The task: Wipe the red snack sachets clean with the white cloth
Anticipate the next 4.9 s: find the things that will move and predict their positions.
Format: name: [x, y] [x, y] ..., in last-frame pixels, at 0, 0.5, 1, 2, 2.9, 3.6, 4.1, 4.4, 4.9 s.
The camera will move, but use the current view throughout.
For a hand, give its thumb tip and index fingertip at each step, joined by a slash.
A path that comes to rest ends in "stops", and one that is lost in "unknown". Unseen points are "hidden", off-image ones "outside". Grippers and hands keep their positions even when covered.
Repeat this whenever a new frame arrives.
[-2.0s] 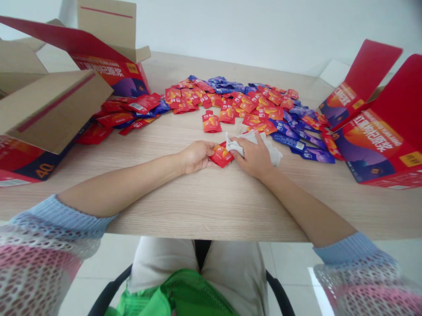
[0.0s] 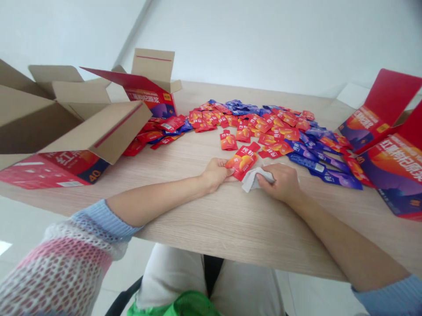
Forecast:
white cloth: [256, 178] [257, 177] [256, 176] [257, 174] [264, 167] [250, 175] [243, 172] [254, 165] [246, 173]
red snack sachet: [241, 162] [192, 125] hidden hidden hidden hidden hidden hidden hidden
red snack sachet: [228, 141] [228, 141] [228, 141] [231, 155] [230, 189] [227, 190] [232, 197] [234, 184] [235, 194]
left hand: [237, 173]/[240, 168] [196, 129]/[194, 126] unknown
right hand: [258, 176]/[258, 172] [261, 174]/[261, 171] [259, 173]/[260, 170] [255, 173]/[258, 169] [264, 165]/[268, 163] [238, 197]/[229, 179] [237, 197]/[226, 184] [255, 174]/[250, 165] [242, 190]/[230, 181]

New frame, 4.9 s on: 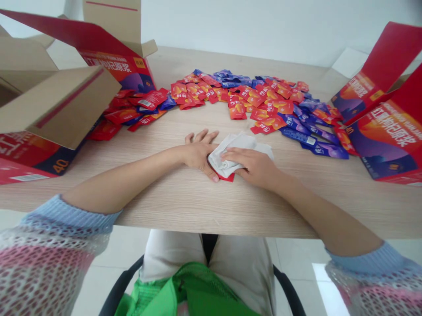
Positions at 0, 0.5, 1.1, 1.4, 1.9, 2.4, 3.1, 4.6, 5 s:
white cloth: [237, 151] [244, 159] [251, 141] [246, 148] [236, 173] [257, 139] [242, 173] [246, 175] [256, 137]
red snack sachet: [226, 174] [223, 160] [226, 159] [224, 165] [224, 155] stops
left hand: [214, 182]/[226, 149] [216, 181]/[229, 144] [219, 179]/[227, 141] stops
right hand: [234, 169]/[221, 161] [249, 167]/[239, 160] [257, 141]/[254, 135] [231, 165]/[224, 151] [240, 175]/[233, 170] [262, 139]/[262, 133] [244, 175]/[242, 176] [253, 177]/[244, 173] [259, 134]/[256, 128]

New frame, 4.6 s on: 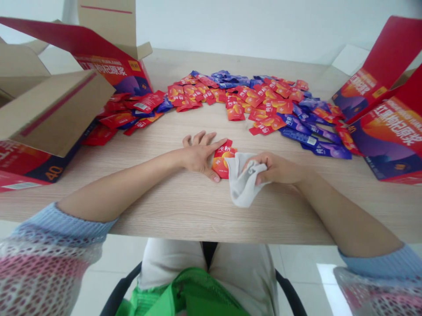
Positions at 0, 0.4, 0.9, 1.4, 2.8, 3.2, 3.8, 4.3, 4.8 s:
white cloth: [245, 178] [255, 138] [239, 156] [241, 163] [252, 155] [273, 136] [264, 145] [270, 137] [255, 149]
red snack sachet: [224, 160] [224, 160] [223, 160] [222, 160] [231, 170] [233, 166] [236, 165] [237, 166] [235, 169]
left hand: [218, 182]/[227, 141] [218, 181]/[225, 137] [218, 182]/[227, 141] [216, 181]/[227, 142] [220, 181]/[227, 142] [220, 180]/[229, 144] [218, 180]/[230, 151] [216, 179]/[231, 159] [217, 178]/[231, 159]
right hand: [252, 180]/[243, 176] [257, 135]/[254, 129] [223, 178]/[214, 165] [227, 179]/[225, 171] [252, 149]/[251, 153] [273, 136]/[272, 132] [248, 152]/[246, 144] [262, 137]/[264, 129] [249, 160]/[243, 154]

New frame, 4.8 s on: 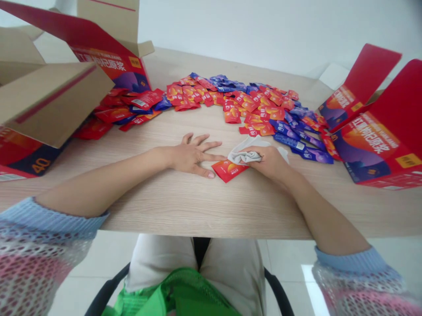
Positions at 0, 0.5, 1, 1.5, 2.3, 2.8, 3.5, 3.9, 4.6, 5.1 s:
white cloth: [249, 151] [263, 149] [254, 148] [242, 156] [255, 151] [245, 150] [251, 144] [254, 143] [242, 144] [248, 145]
red snack sachet: [229, 169] [231, 165] [228, 162] [215, 162] [229, 160] [225, 160] [225, 157] [227, 158] [222, 159] [226, 158]
left hand: [211, 177]/[226, 160] [214, 169]/[225, 159] [222, 172]/[226, 156] [220, 170]/[224, 156] [222, 172]/[225, 155] [223, 172]/[221, 154] [220, 170]/[221, 153] [220, 170]/[220, 156] [218, 170]/[217, 159] [218, 170]/[221, 156]
right hand: [243, 161]/[237, 155] [260, 151]/[256, 145] [246, 155]/[241, 149] [237, 173]/[224, 170] [255, 157]/[248, 153] [244, 160]/[239, 152] [241, 153]/[236, 142] [250, 151]/[249, 141] [238, 157]/[231, 143] [250, 154]/[246, 144]

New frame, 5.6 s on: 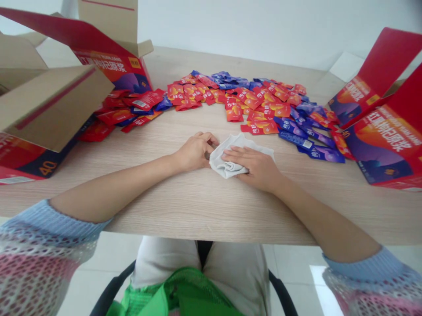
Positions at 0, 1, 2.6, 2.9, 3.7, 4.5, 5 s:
white cloth: [236, 155] [232, 161] [233, 161] [234, 161] [262, 136] [252, 138] [265, 136]
left hand: [218, 167]/[221, 162] [213, 163]/[219, 161] [213, 163]/[219, 163] [216, 165]/[220, 160] [220, 164]/[223, 160] [218, 161]/[215, 161] [232, 167]/[233, 148]
right hand: [235, 172]/[222, 159] [233, 178]/[218, 164] [229, 182]/[216, 165] [236, 183]/[223, 172] [261, 145]/[263, 138] [246, 152]/[248, 138] [258, 144]/[259, 139]

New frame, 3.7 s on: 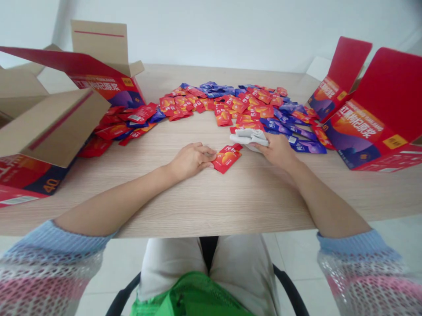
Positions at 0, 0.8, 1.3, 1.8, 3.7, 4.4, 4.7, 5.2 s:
white cloth: [250, 137] [242, 139] [253, 137] [253, 132] [263, 132] [229, 156] [223, 166] [278, 127]
red snack sachet: [226, 158] [225, 158] [223, 155] [219, 145] [218, 149] [221, 173] [222, 165] [224, 153]
left hand: [215, 166]/[217, 162] [213, 163]/[209, 164] [225, 167]/[224, 150] [206, 143]/[207, 148] [209, 160]/[218, 149] [216, 162]/[222, 155] [214, 167]/[226, 154] [213, 162]/[221, 150]
right hand: [250, 145]/[252, 138] [238, 152]/[239, 140] [247, 144]/[249, 139] [254, 136]/[253, 130] [272, 126]/[268, 120] [227, 172]/[212, 155] [226, 186]/[209, 174] [294, 116]/[280, 110]

